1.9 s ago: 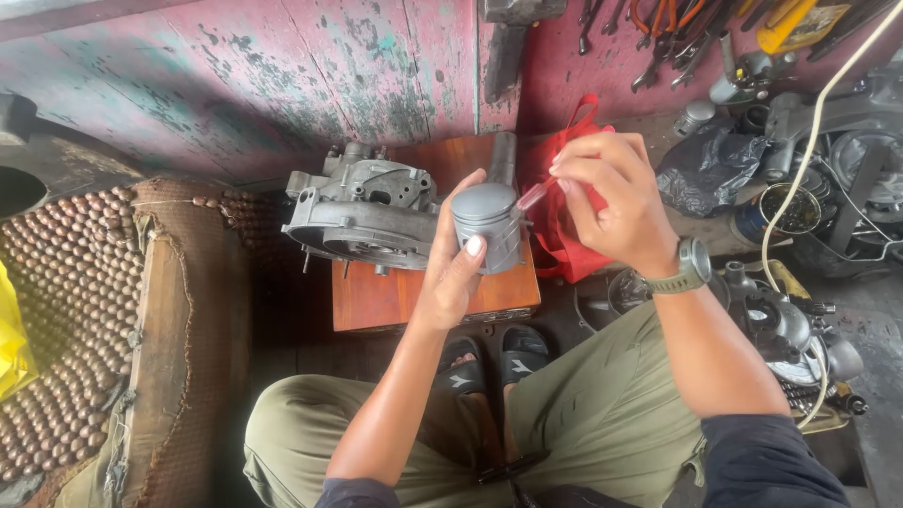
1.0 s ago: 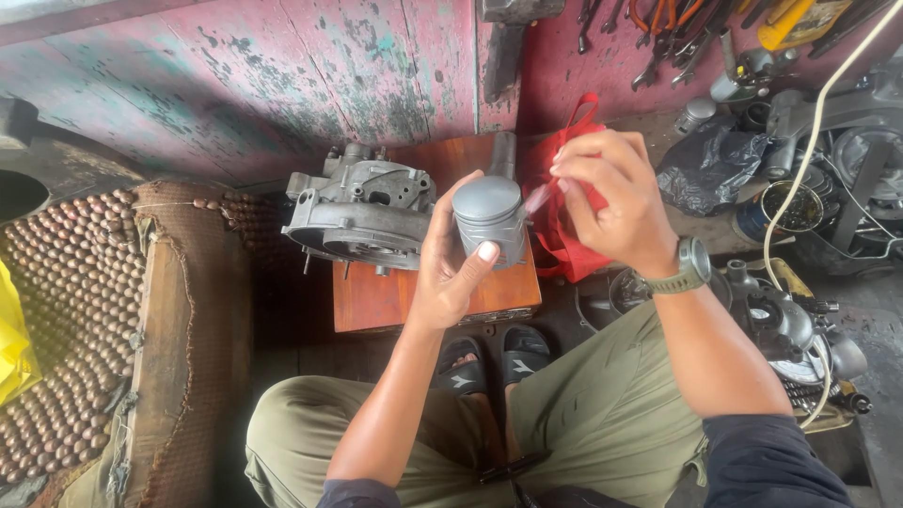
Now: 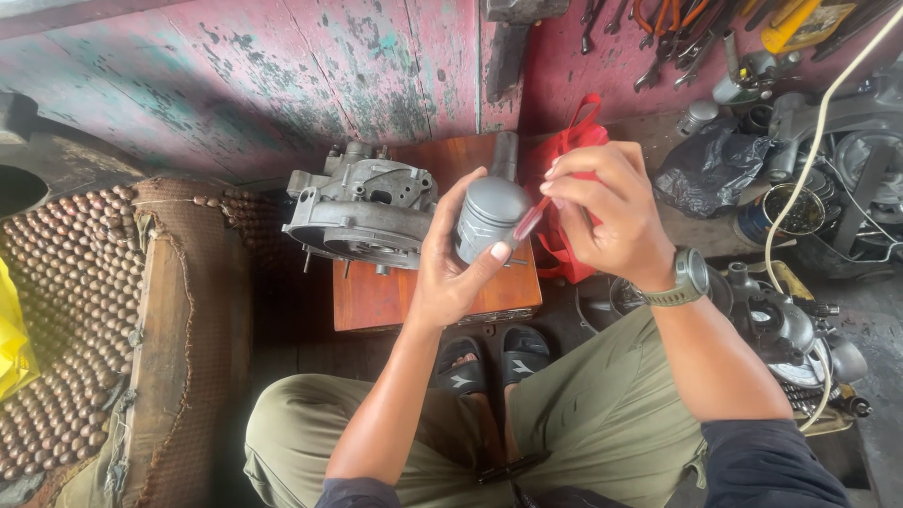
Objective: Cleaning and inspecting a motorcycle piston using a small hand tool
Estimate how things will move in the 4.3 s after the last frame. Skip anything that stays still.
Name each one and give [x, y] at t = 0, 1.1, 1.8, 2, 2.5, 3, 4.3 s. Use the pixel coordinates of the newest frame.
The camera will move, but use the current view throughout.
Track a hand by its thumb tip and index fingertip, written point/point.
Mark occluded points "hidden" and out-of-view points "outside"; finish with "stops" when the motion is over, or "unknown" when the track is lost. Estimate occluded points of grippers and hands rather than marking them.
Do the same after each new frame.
silver metal piston: [490, 220] [480, 217] [465, 221] [464, 222] [459, 217] [472, 213] [475, 217]
red toothbrush: [543, 205] [537, 207] [527, 204] [518, 224] [528, 200] [540, 190] [536, 199]
left hand: [509, 248]/[479, 173] [470, 227]/[454, 163] [432, 217]/[442, 169] [435, 217]/[439, 170] [426, 223]/[425, 167] [464, 232]/[425, 164] [468, 233]/[446, 172]
right hand: [556, 189]/[543, 189] [550, 191]/[536, 194] [542, 191]/[532, 195] [534, 206]/[521, 213] [545, 189]/[533, 190] [557, 177]/[542, 176] [551, 184]/[536, 187]

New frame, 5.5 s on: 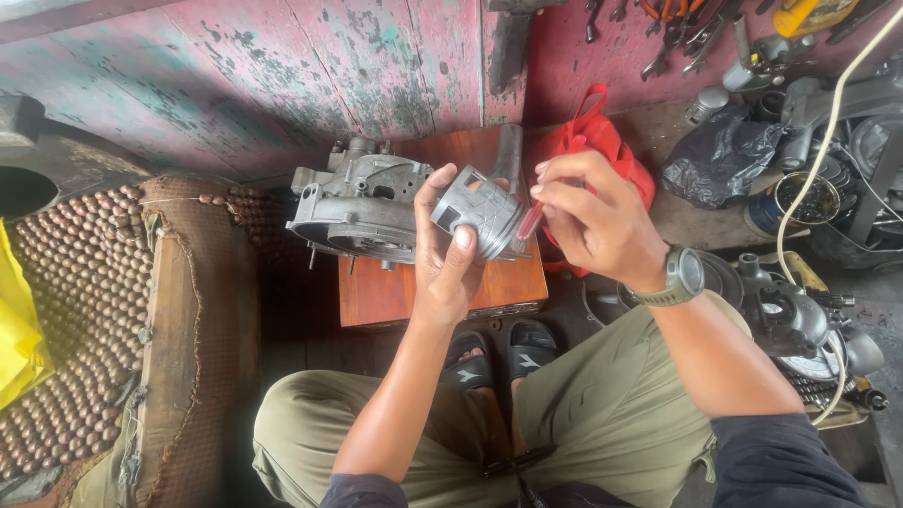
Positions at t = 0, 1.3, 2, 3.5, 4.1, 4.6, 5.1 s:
red toothbrush: [539, 209] [544, 189] [549, 184] [567, 162] [557, 164] [546, 175] [555, 169]
left hand: [467, 229]/[449, 165] [466, 246]/[457, 174] [478, 227]/[461, 173] [473, 235]/[456, 175] [459, 228]/[444, 173] [474, 249]/[442, 172] [485, 240]/[446, 167]
right hand: [546, 198]/[532, 191] [556, 181]/[537, 173] [570, 176]/[538, 154] [539, 224]/[516, 178] [532, 217]/[510, 174] [517, 247]/[495, 223] [530, 219]/[517, 203]

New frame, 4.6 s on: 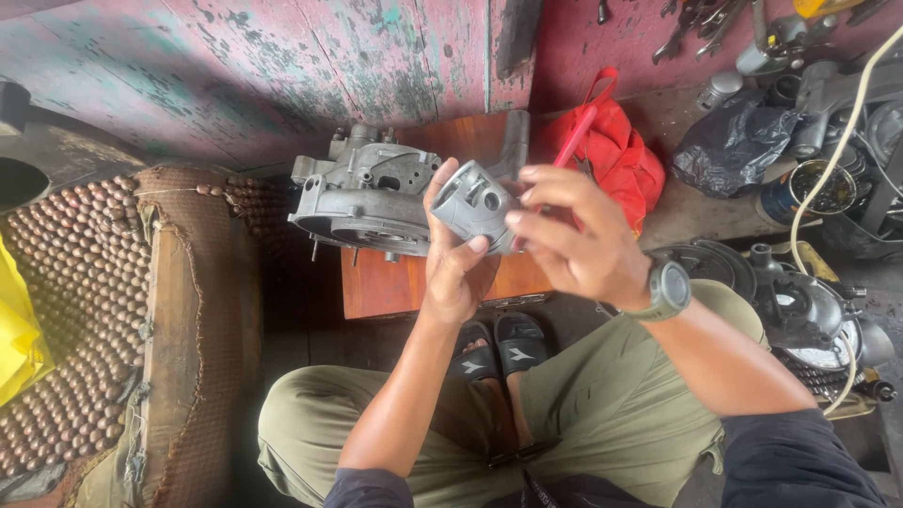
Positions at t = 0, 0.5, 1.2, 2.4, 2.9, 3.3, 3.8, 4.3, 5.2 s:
right hand: [527, 239]/[504, 214] [541, 210]/[528, 193] [543, 209]/[526, 189] [549, 201]/[531, 180] [553, 200]/[532, 183] [542, 213]/[521, 198] [543, 202]/[529, 189] stops

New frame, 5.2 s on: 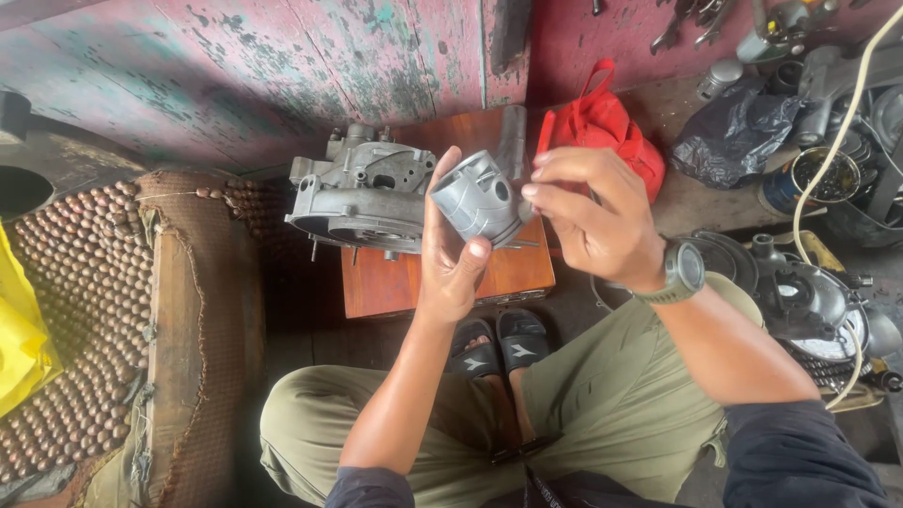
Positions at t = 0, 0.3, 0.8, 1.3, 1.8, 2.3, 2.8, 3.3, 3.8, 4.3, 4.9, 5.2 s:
silver metal piston: [477, 199] [481, 202] stops
red toothbrush: [540, 155] [542, 157] [553, 157] [554, 161] [546, 159] [555, 161] [553, 166] [562, 152] [564, 146] [558, 156] [564, 148] [554, 155]
left hand: [481, 240]/[447, 154] [482, 244]/[447, 154] [487, 242]/[446, 151] [498, 244]/[454, 148] [495, 248]/[454, 151] stops
right hand: [538, 195]/[522, 189] [542, 194]/[523, 188] [537, 202]/[523, 203] [527, 216]/[516, 216] [541, 192]/[526, 190] [536, 208]/[522, 208] [532, 228]/[515, 216] [547, 205]/[530, 185] [549, 192]/[527, 174] [541, 212]/[521, 191] [548, 195]/[536, 177] [540, 205]/[531, 190]

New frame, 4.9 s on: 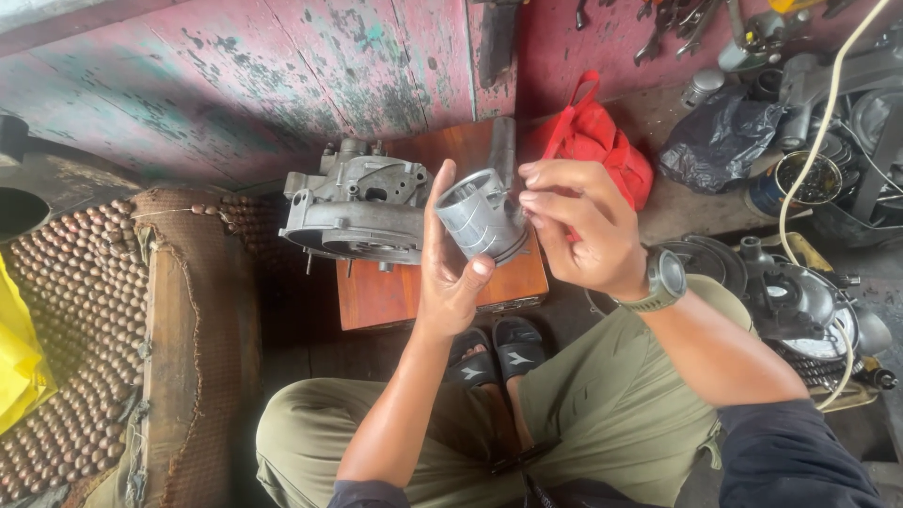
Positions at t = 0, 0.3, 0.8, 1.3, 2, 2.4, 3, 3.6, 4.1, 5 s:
silver metal piston: [481, 217] [474, 217] [468, 216] [467, 214] [470, 208] [468, 207] [468, 208] [461, 205] stops
red toothbrush: [546, 159] [537, 166] [528, 164] [529, 164] [531, 183] [535, 171] [537, 166] [524, 181] [522, 181] [530, 182]
left hand: [488, 262]/[443, 168] [488, 261]/[448, 171] [468, 245]/[439, 173] [456, 241]/[437, 168] [471, 251]/[440, 164] [477, 252]/[450, 173] [480, 256]/[448, 179] [474, 252]/[449, 182] [468, 250]/[447, 183] [476, 259]/[444, 190]
right hand: [533, 205]/[520, 188] [526, 215]/[516, 200] [520, 210]/[511, 202] [521, 200]/[509, 195] [517, 229]/[500, 228] [528, 206]/[515, 198] [536, 195]/[514, 192] [524, 214]/[505, 212] [521, 205]/[505, 203] [524, 216]/[509, 218]

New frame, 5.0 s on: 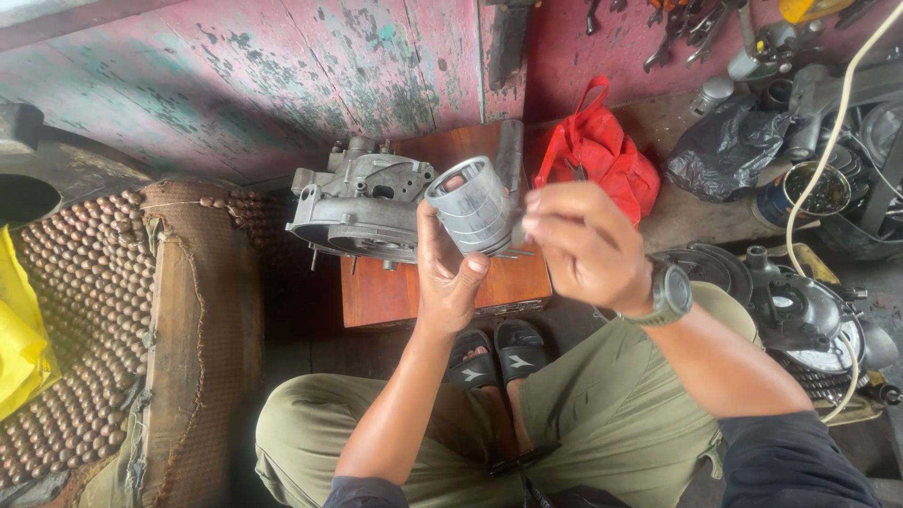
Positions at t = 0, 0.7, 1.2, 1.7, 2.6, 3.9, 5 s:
left hand: [484, 259]/[454, 189] [481, 254]/[453, 184] [486, 251]/[467, 173] [473, 248]/[470, 170] [483, 258]/[448, 197] [457, 236]/[460, 177] [464, 237]/[456, 171]
right hand: [533, 217]/[518, 219] [529, 219]/[514, 225] [524, 231]/[509, 238] [529, 214]/[517, 215] [526, 236]/[516, 238] [522, 231]/[514, 240] [535, 216]/[517, 218]

